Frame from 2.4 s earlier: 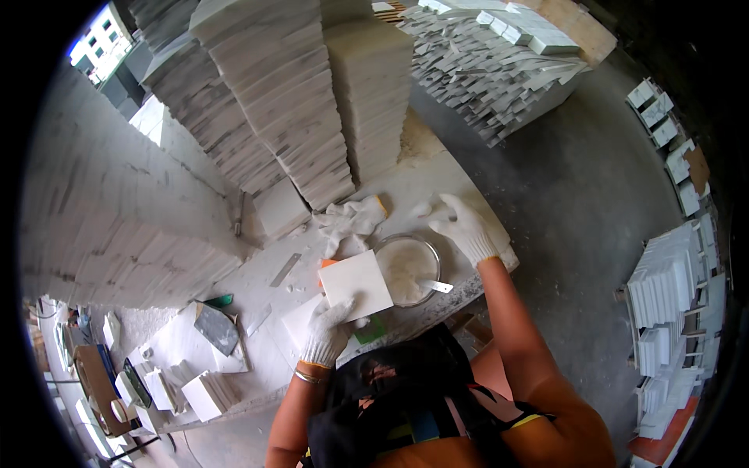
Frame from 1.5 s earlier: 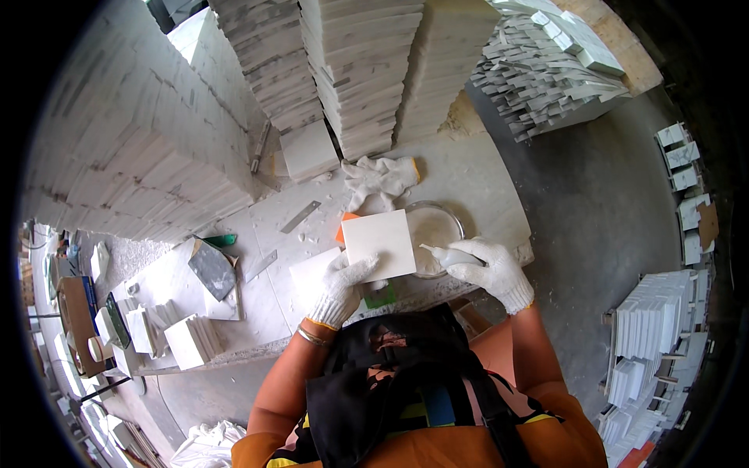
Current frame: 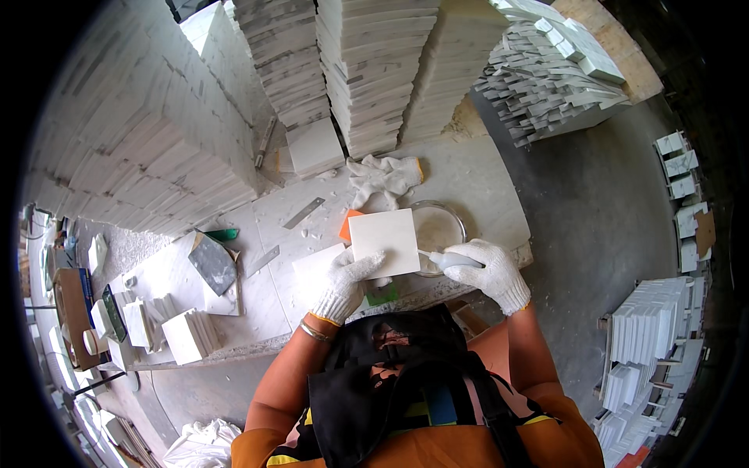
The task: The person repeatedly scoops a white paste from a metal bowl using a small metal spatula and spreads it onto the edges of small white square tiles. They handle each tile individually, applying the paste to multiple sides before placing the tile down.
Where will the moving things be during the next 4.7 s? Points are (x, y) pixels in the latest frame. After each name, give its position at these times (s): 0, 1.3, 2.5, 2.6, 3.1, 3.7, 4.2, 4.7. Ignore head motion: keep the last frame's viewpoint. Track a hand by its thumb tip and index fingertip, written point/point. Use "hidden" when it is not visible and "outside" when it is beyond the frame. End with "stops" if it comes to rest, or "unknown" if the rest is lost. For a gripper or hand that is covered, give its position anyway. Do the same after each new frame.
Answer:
white square tile: (384, 243) (380, 244) (390, 236) (396, 233) (393, 228) (334, 267) stops
small plastic glue bottle: hidden (491, 203) (470, 197) stops
small metal spatula: (453, 261) (453, 261) (440, 252) (440, 248) (453, 246) (375, 261) (349, 258) (354, 276)
left hand: (374, 255)/(380, 246) (369, 254)/(376, 245) (387, 251)/(390, 244) (394, 246)/(397, 241) (391, 247)/(390, 241) (334, 285)/(323, 273) (346, 301)/(318, 248) (347, 299)/(317, 247)

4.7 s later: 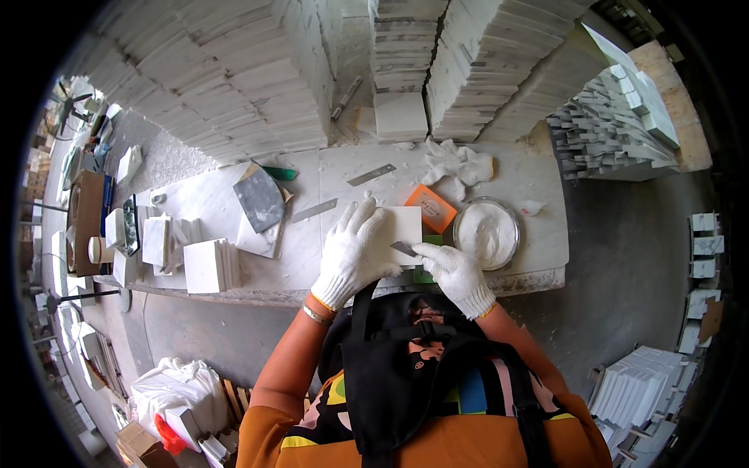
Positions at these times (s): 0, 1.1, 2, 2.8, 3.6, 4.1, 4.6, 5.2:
small metal spatula: (407, 249) (408, 262) (435, 268) (419, 266) (413, 243) (489, 238) (493, 248) (493, 248)
green sanding block: (427, 260) (427, 260) (427, 260) (427, 260) (427, 260) (427, 260) (425, 254) (444, 263)
left hand: (393, 270)/(380, 211) (393, 270)/(383, 209) (398, 286)/(391, 243) (424, 283)/(421, 271) (397, 274)/(382, 202) (407, 269)/(403, 197) (412, 277)/(372, 192) (409, 281)/(371, 195)
right hand: (427, 261)/(419, 246) (428, 272)/(421, 255) (447, 291)/(448, 258) (438, 289)/(434, 255) (432, 256)/(424, 239) (498, 251)/(496, 240) (421, 281)/(429, 248) (443, 276)/(449, 236)

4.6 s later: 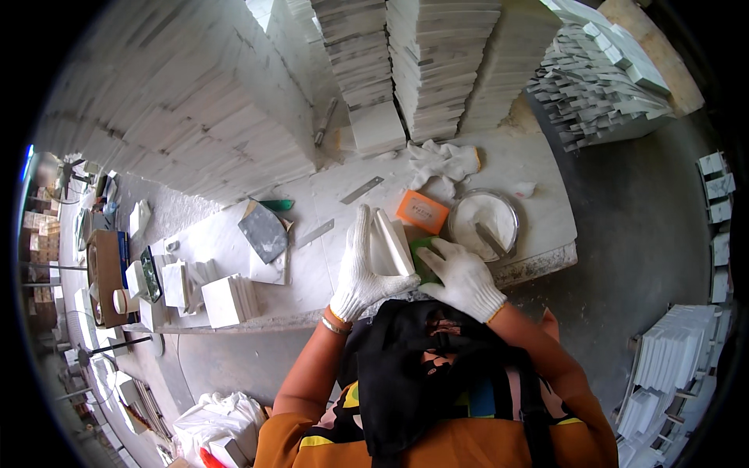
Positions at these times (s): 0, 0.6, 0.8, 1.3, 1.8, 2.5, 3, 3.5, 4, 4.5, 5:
white square tile: (391, 242) (387, 248) (386, 239) (397, 229) (401, 263) (402, 236) (401, 244) (408, 249) (401, 236) (404, 232) (418, 233)
green sanding block: (424, 257) (430, 264) (383, 270) (354, 268) (351, 256) (375, 271) (425, 237) (424, 277) stops
left hand: (414, 281)/(360, 208) (412, 286)/(359, 211) (410, 279)/(371, 215) (417, 275)/(389, 213) (418, 272)/(391, 213) (417, 272)/(383, 211) (415, 275)/(378, 211) (421, 283)/(395, 213) (416, 269)/(383, 196) (420, 263)/(388, 192) (389, 257)/(366, 212)
right hand: (426, 283)/(428, 250) (442, 276)/(440, 235) (419, 283)/(394, 254) (410, 283)/(371, 275) (404, 260)/(370, 252) (425, 293)/(390, 292) (436, 242)/(436, 207) (408, 228)/(405, 204) (439, 253)/(433, 212) (444, 273)/(439, 252) (439, 255)/(430, 232)

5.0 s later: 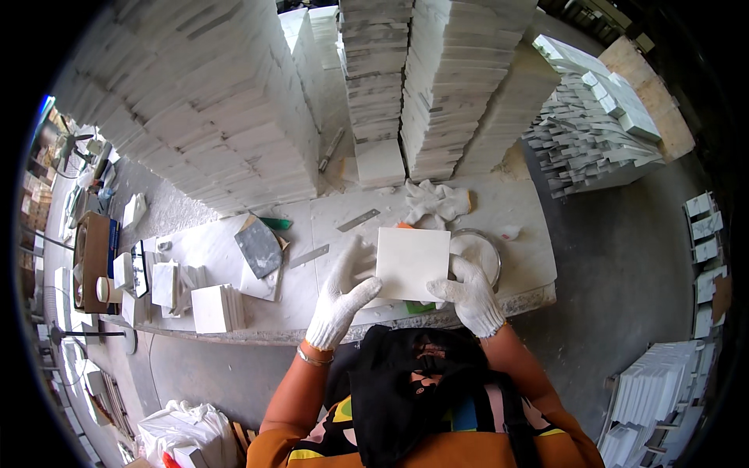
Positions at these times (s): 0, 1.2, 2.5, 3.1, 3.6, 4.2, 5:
white square tile: (412, 264) (405, 290) (398, 293) (403, 283) (401, 285) (386, 287) (385, 286)
left hand: (383, 284)/(365, 240) (388, 295)/(395, 278) (375, 284)/(388, 277) (357, 266)/(385, 268) (392, 296)/(398, 279) (381, 288)/(378, 264) (365, 292)/(347, 260)
right hand: (430, 286)/(422, 264) (429, 245)/(429, 208) (415, 278)/(407, 270) (431, 271)/(421, 265) (436, 257)/(442, 228) (479, 284)/(487, 277) (481, 282)/(491, 279)

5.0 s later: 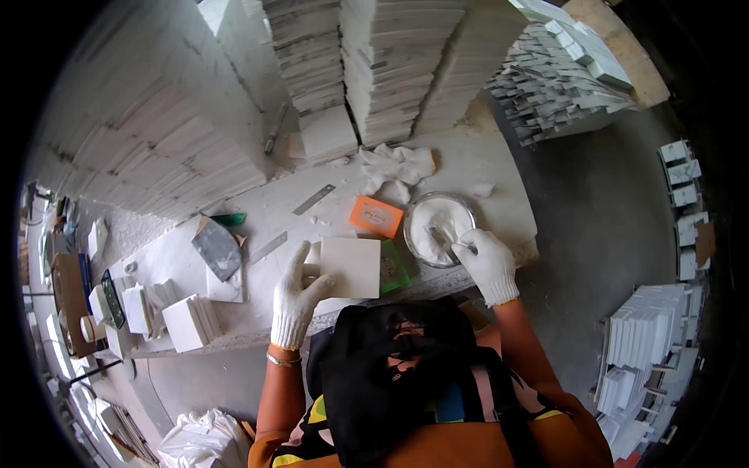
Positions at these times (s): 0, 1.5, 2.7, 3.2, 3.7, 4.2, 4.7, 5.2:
small metal spatula: (448, 240) (451, 237) (360, 242) (350, 243) (361, 254) (344, 246) (361, 251) (451, 236)
left hand: (329, 279)/(305, 246) (328, 279)/(306, 245) (337, 284)/(314, 256) (336, 285)/(311, 259) (350, 295)/(319, 257) (352, 293)/(321, 257) (350, 294)/(320, 258) (339, 294)/(309, 259)
right hand: (454, 248)/(464, 243) (463, 245)/(460, 237) (387, 243)/(381, 235) (381, 242)/(378, 232) (389, 261)/(384, 245) (377, 254)/(369, 237) (393, 256)/(385, 240) (457, 244)/(456, 236)

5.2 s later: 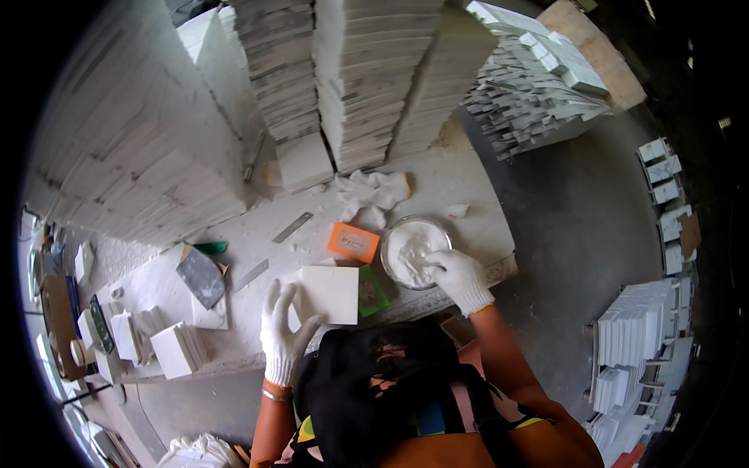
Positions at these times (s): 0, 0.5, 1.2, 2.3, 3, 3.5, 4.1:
small plastic glue bottle: (458, 211) (458, 211) (410, 247) (365, 269) (371, 266) (459, 223) (467, 226)
small metal spatula: (426, 260) (434, 275) stops
left hand: (320, 320)/(290, 288) (265, 322)/(244, 302) (318, 314)/(288, 289) (330, 313)/(294, 283) (331, 313)/(296, 283) (338, 320)/(291, 287) (360, 319)/(302, 275)
right hand: (433, 265)/(432, 257) (458, 217)/(463, 196) (401, 255)/(398, 233) (362, 281)/(359, 263) (367, 280)/(362, 261) (452, 229)/(452, 215) (469, 234)/(471, 217)

